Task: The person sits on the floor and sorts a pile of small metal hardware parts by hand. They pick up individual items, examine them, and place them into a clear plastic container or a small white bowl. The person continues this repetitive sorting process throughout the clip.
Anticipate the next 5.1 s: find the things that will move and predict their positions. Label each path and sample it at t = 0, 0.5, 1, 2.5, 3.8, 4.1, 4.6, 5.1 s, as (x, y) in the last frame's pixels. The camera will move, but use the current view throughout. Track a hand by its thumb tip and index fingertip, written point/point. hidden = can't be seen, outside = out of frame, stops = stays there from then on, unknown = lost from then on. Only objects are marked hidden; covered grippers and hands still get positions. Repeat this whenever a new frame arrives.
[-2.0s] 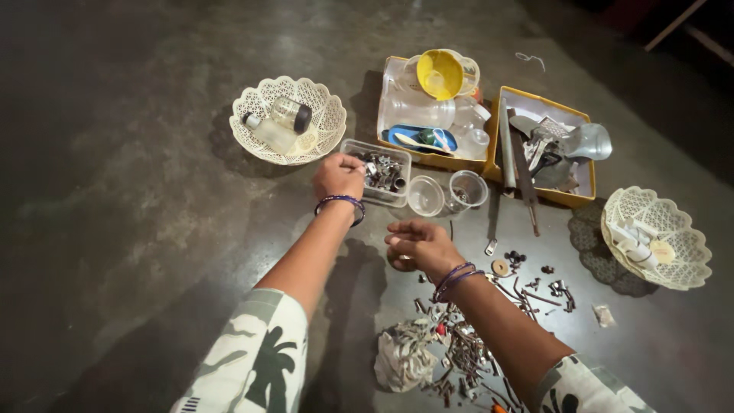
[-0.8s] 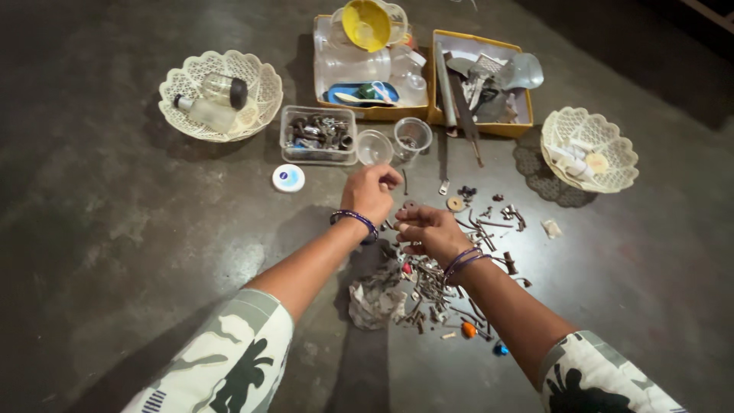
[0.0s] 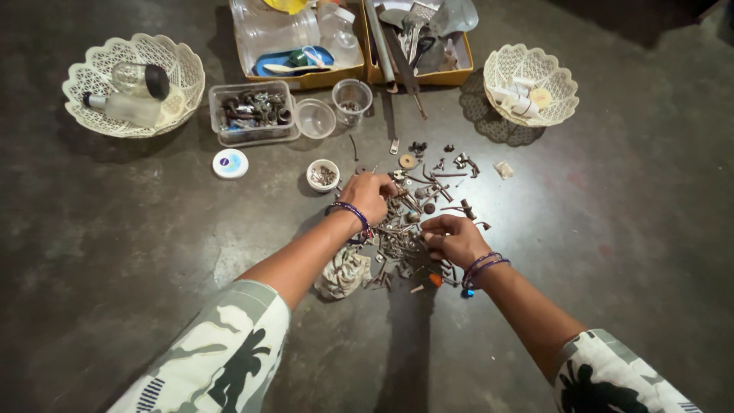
small grey metal fitting: (404, 271) (404, 271) (404, 271) (410, 259) (402, 209) (378, 196) (284, 159) (228, 129)
left hand: (380, 196)/(394, 191) (382, 211)/(398, 202) (403, 225)/(421, 218) (410, 263)/(418, 246) (399, 196)/(403, 202) (375, 188)/(376, 187) (284, 160)/(281, 152) (202, 150)/(200, 122)
right hand: (426, 236)/(423, 229) (446, 248)/(441, 228) (443, 255)/(440, 227) (427, 281)/(431, 268) (413, 216)/(410, 213) (387, 201)/(383, 198) (293, 162)/(297, 166) (237, 122)/(243, 126)

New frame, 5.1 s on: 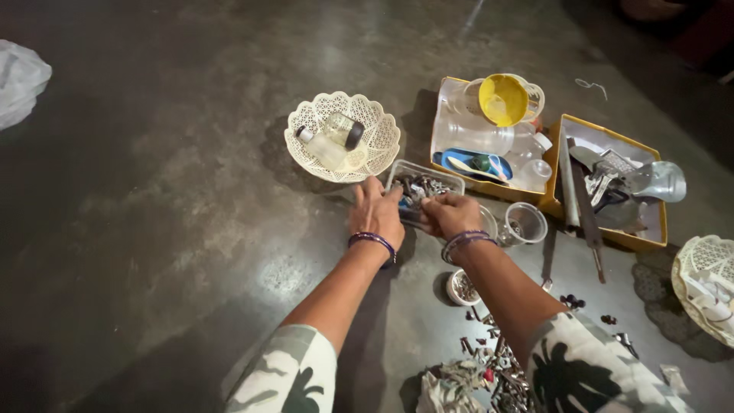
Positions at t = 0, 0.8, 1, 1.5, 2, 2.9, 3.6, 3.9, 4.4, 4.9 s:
left hand: (390, 216)/(400, 191) (397, 198)/(400, 172) (403, 188)/(402, 176) (440, 197)/(437, 178) (502, 263)/(507, 243) (636, 394)/(619, 349) outside/(563, 383) outside/(569, 391) (532, 394)/(550, 340) (531, 396)/(555, 350)
right hand: (424, 200)/(425, 204) (423, 202)/(420, 193) (425, 202)/(419, 195) (448, 216)/(444, 209) (506, 270)/(498, 268) (608, 363)/(592, 349) (594, 365)/(581, 347) (597, 366)/(584, 353) (627, 351)/(615, 338) (580, 322)/(587, 286)

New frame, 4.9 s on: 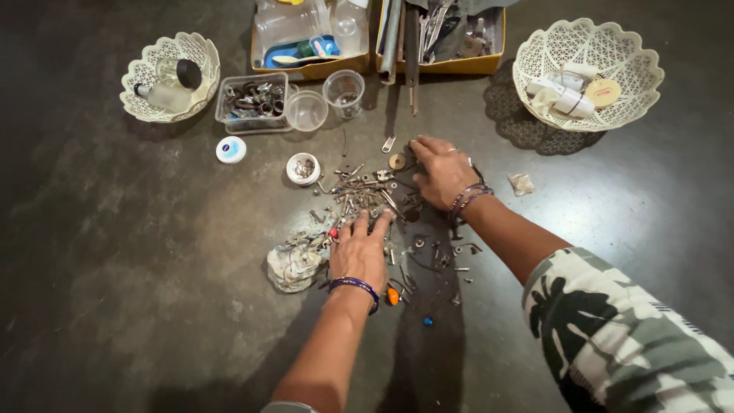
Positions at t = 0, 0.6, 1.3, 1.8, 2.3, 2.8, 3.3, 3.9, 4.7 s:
crumpled dirty rag: (295, 263) (295, 263) (295, 263) (295, 263) (296, 263) (256, 252) (251, 265) stops
orange plastic piece: (392, 296) (392, 296) (392, 296) (392, 296) (392, 296) (392, 296) (368, 262) (343, 228) (410, 183)
left hand: (370, 257)/(387, 211) (370, 258)/(385, 212) (368, 259)/(383, 219) (330, 255)/(346, 236) (304, 268)/(300, 236) (267, 271)/(259, 246) (392, 305)/(402, 292) (335, 237)/(340, 225) (403, 185)/(413, 169)
right hand: (419, 177)/(413, 141) (446, 169)/(430, 161) (417, 198)/(410, 182) (430, 194)/(429, 187) (422, 206)/(411, 199) (409, 215)/(397, 210) (415, 220)/(401, 214) (415, 213)/(404, 207) (403, 160)/(402, 174)

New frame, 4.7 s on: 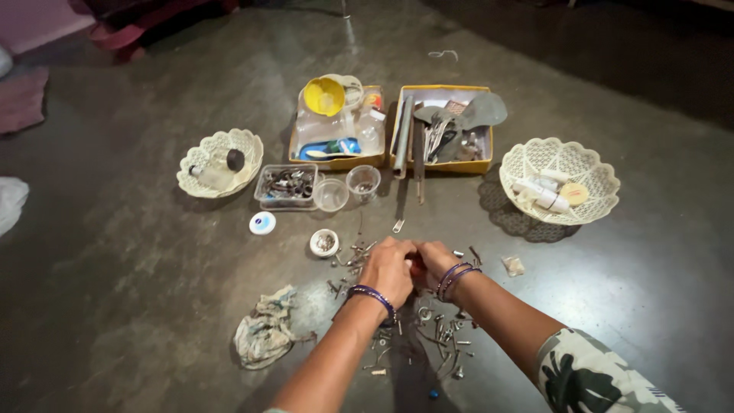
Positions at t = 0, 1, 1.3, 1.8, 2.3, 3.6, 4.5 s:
orange plastic piece: (414, 263) (443, 134) (443, 134) (443, 134) (443, 134) hidden hidden
shiny blue bead: (434, 394) (434, 394) (434, 394) (434, 394) (434, 394) hidden (381, 287)
left hand: (404, 261)/(414, 249) (393, 256)/(408, 239) (392, 262)/(404, 243) (376, 285)/(394, 260) (368, 275)/(387, 265) (398, 323)/(416, 321) (377, 284)/(388, 281)
right hand: (409, 242)/(407, 253) (438, 211)/(436, 204) (433, 234)/(429, 229) (444, 268)/(441, 264) (447, 291)/(443, 279) (417, 357)/(428, 348) (409, 311)/(403, 313)

